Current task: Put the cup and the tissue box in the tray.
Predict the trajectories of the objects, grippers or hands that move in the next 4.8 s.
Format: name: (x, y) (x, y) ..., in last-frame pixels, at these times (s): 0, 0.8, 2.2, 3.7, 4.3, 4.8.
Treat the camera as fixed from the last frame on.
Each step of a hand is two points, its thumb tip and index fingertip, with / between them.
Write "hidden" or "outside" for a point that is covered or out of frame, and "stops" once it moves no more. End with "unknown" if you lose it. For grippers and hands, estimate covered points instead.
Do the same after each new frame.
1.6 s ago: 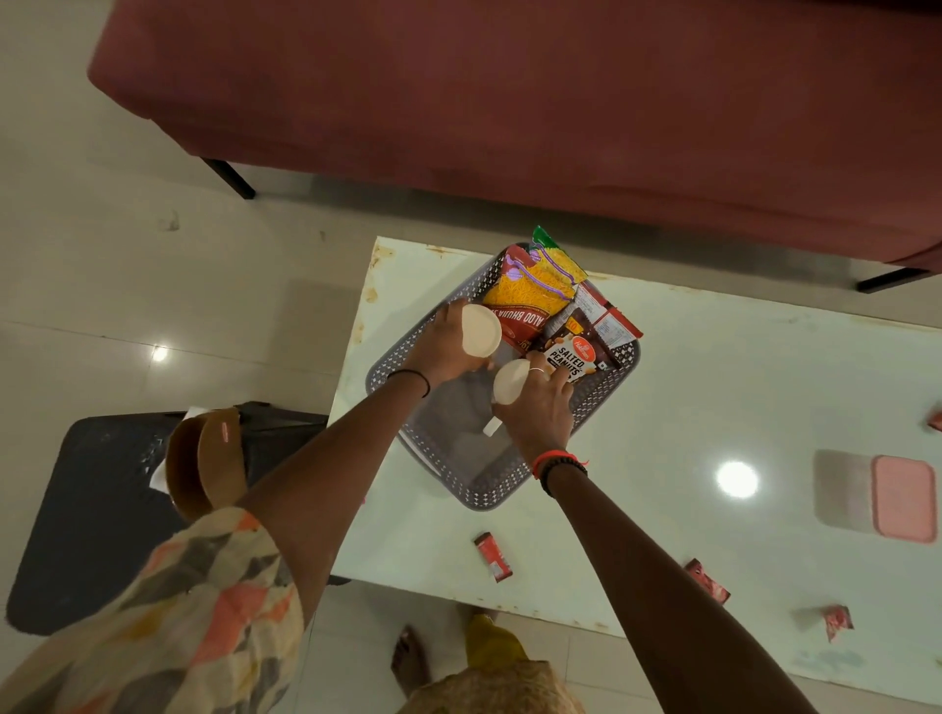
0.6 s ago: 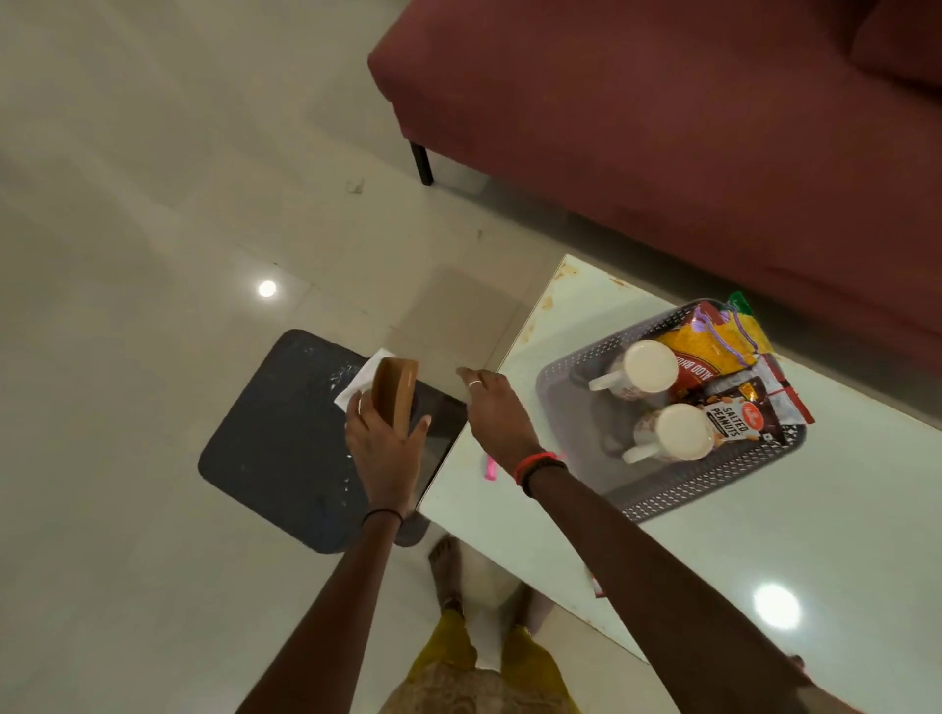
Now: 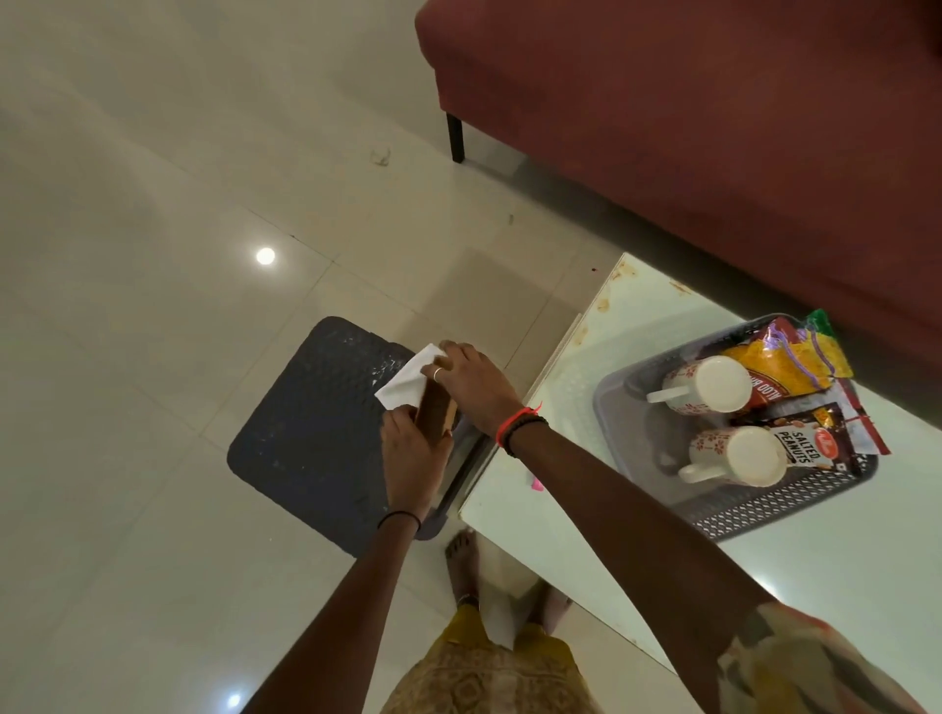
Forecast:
wooden tissue holder: (437, 405) (521, 421) (652, 442) stops
white tissue: (408, 380) (408, 380) (408, 380) (424, 383) (569, 408) (680, 450)
left hand: (451, 434)/(415, 412) (492, 435)/(497, 393) (628, 423)/(663, 401) (412, 376)/(404, 377) (552, 382)/(541, 375) (648, 420)/(633, 408)
right hand: (449, 383)/(425, 359) (549, 441)/(554, 411) (655, 470)/(686, 466) (435, 383)/(453, 335) (591, 417)/(587, 413) (682, 484)/(688, 480)

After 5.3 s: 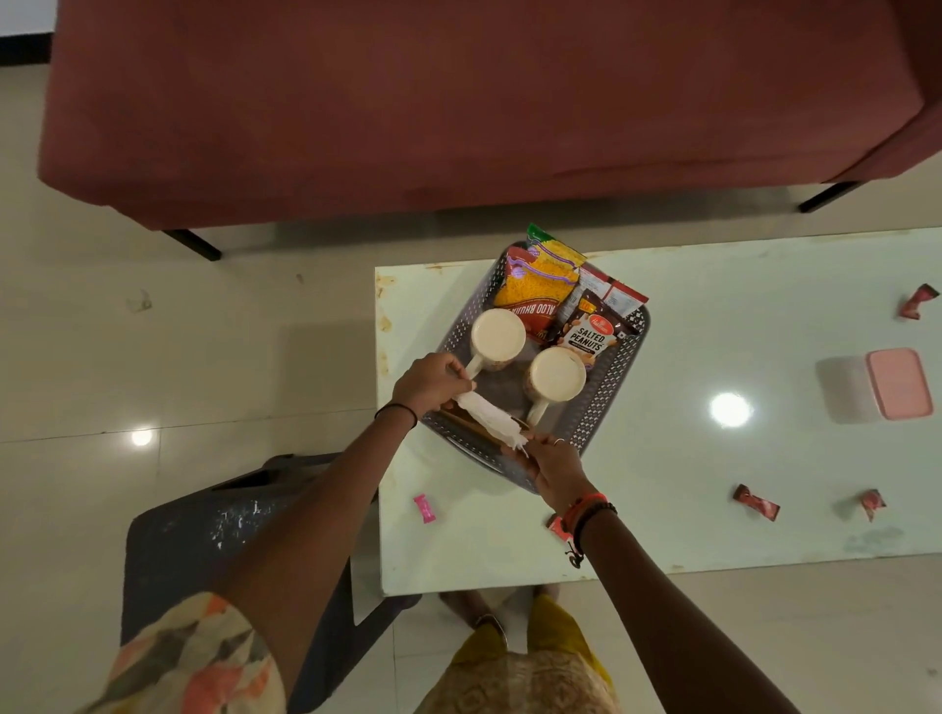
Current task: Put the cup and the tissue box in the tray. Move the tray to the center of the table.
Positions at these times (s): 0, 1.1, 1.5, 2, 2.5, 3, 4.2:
white tissue: (492, 418) (652, 370) stops
gray perforated plastic tray: (533, 365) (533, 365) (533, 365) (534, 364) (529, 368) (540, 448) (841, 501)
left hand: (473, 387)/(464, 384) (451, 428)/(443, 448) (460, 442)/(476, 447) (451, 434)/(474, 440) (432, 430)/(455, 440) (399, 494)/(425, 507) (680, 480)/(721, 493)
right hand: (520, 447)/(517, 440) (578, 388)/(572, 389) (619, 249)/(619, 267) (577, 236)/(590, 265) (593, 247)/(603, 268) (646, 324)/(656, 352) outside

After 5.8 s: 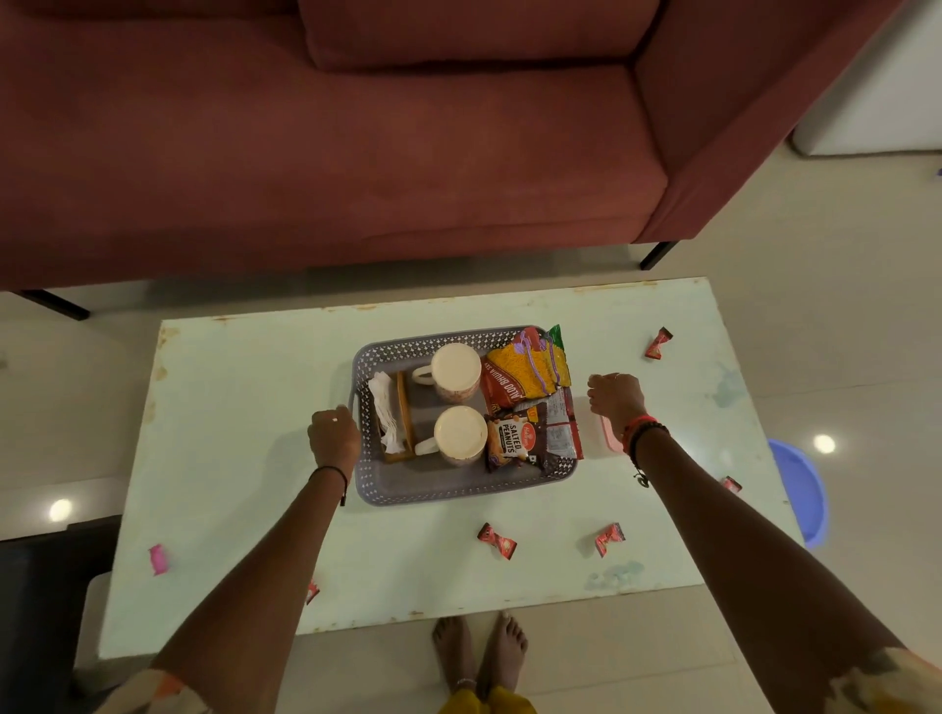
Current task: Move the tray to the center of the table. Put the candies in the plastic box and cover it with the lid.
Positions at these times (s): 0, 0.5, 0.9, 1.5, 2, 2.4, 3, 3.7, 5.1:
pink plastic lid: (611, 436) (611, 436) (611, 436) (626, 418) (624, 421) (625, 423) (675, 383) (674, 408) (674, 408)
clear plastic box: (603, 423) (603, 423) (614, 427) (606, 431) (609, 433) (610, 431) (627, 416) (619, 419) (619, 419)
red wrapped candy: (312, 592) (312, 592) (312, 592) (312, 592) (312, 592) (312, 592) (312, 592) (312, 592) (295, 571)
left hand: (339, 417)/(342, 428) (515, 443)/(516, 440) (622, 414)/(633, 391) (634, 427)/(604, 384) (631, 428)/(603, 393) (620, 429)/(591, 374) (627, 426)/(605, 391) (615, 466)/(606, 450) (157, 553)/(137, 552)
right hand: (595, 382)/(590, 386) (654, 455)/(643, 452) (647, 451)/(658, 454) (647, 411)/(649, 383) (643, 406)/(641, 382) (652, 398)/(650, 389) (721, 398)/(711, 397) (666, 429)/(656, 417) (308, 577)/(290, 560)

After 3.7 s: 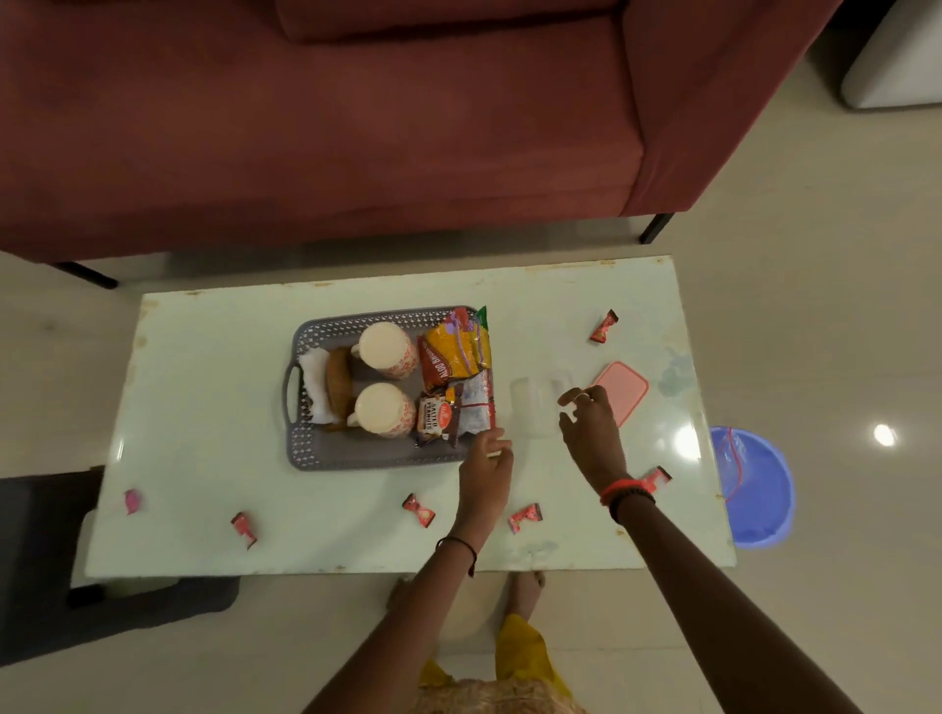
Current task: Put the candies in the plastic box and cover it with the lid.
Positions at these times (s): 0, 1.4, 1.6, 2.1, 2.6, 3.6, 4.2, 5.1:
pink wrapped candy: (132, 501) (123, 496) (138, 492) (193, 502) (275, 497) (462, 485) (549, 404) (547, 407)
red wrapped candy: (244, 527) (236, 523) (239, 518) (356, 511) (498, 500) (541, 506) (612, 495) hidden
red wrapped candy: (418, 509) (418, 509) (418, 509) (418, 509) (420, 513) (487, 474) (557, 398) (543, 394)
red wrapped candy: (525, 515) (525, 515) (525, 515) (525, 515) (521, 516) (512, 517) (580, 503) (556, 398)
left hand: (505, 449)/(503, 433) (124, 497)/(111, 495) (138, 496)/(125, 493) (200, 507)/(198, 505) (393, 519)/(401, 509) (475, 481)/(472, 477) (553, 402)/(545, 399) (551, 412)/(541, 409)
right hand: (569, 416)/(564, 404) (247, 529)/(236, 513) (244, 531)/(238, 504) (355, 529)/(359, 507) (485, 516)/(487, 493) (515, 511)/(534, 512) (585, 491)/(601, 498) (558, 405)/(549, 387)

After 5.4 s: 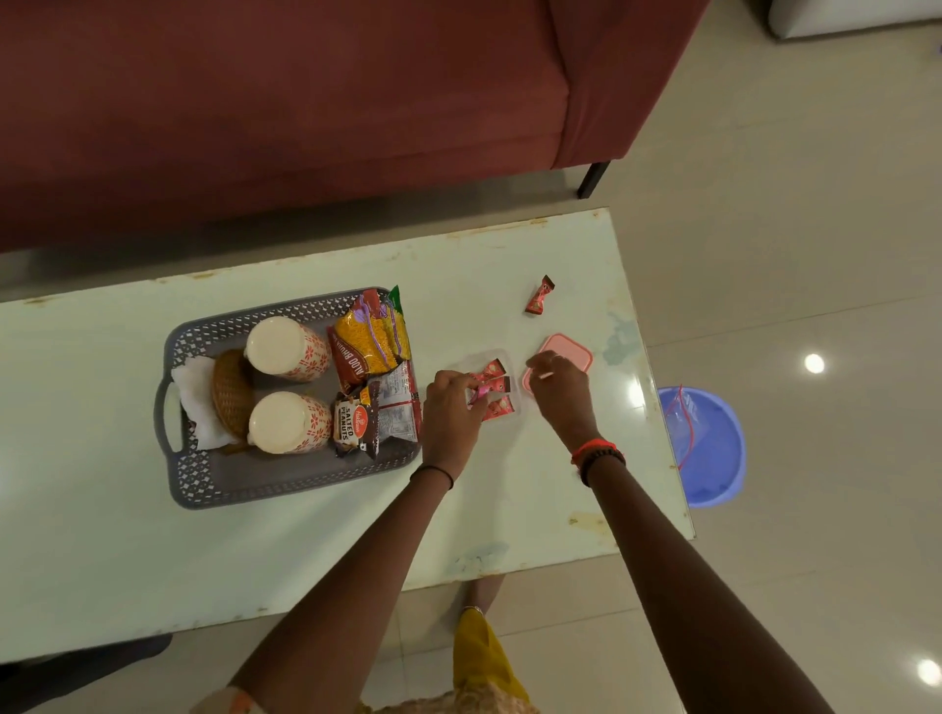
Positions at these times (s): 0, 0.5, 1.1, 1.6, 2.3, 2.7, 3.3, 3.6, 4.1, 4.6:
pink plastic lid: (562, 358) (562, 358) (562, 358) (562, 358) (551, 372) (551, 372) (558, 366) (494, 358) (493, 384) (492, 389)
red wrapped candy: (602, 462) (598, 463) (512, 383) hidden hidden hidden hidden hidden hidden hidden
red wrapped candy: (540, 294) (540, 294) (540, 294) (543, 290) (516, 338) (495, 375) hidden hidden hidden hidden
left hand: (488, 393)/(477, 387) (496, 391)/(487, 373) (478, 313)/(477, 311) (545, 292)/(527, 286) (523, 344)/(516, 336) (499, 392)/(486, 371) (462, 397)/(462, 377) (452, 390)/(466, 403) (474, 398)/(466, 387) (501, 416)/(481, 355)
right hand: (542, 380)/(531, 365) (605, 462)/(616, 450) (517, 369)/(519, 371) (543, 376)/(536, 375) (569, 364)/(575, 345) (555, 380)/(572, 332) (567, 352)/(566, 345) (514, 395)/(507, 388) (507, 438)/(490, 423) (492, 415)/(495, 354)

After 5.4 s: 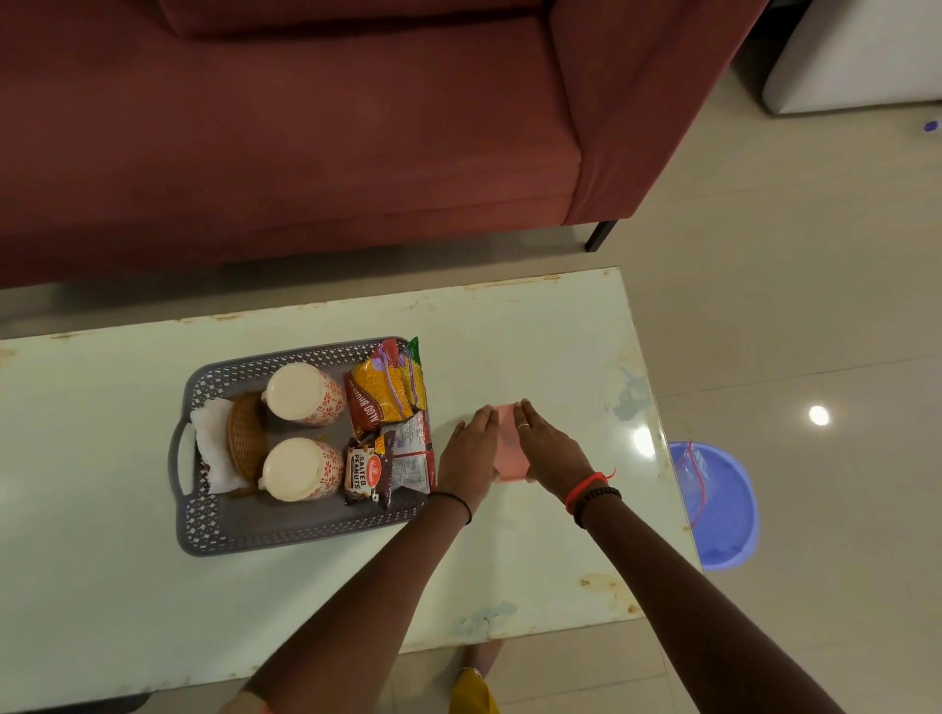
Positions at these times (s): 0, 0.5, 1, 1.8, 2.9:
pink plastic lid: (509, 442) (509, 441) (506, 439) (512, 438) (454, 424)
clear plastic box: (508, 450) (508, 449) (505, 447) (509, 447) (453, 435)
left hand: (498, 466)/(494, 401) (487, 448)/(489, 399) (510, 470)/(488, 400) (506, 467)/(490, 407) (411, 382)/(397, 342)
right hand: (535, 462)/(521, 396) (535, 459)/(519, 398) (527, 455)/(519, 397) (528, 445)/(528, 436) (478, 426)/(490, 411)

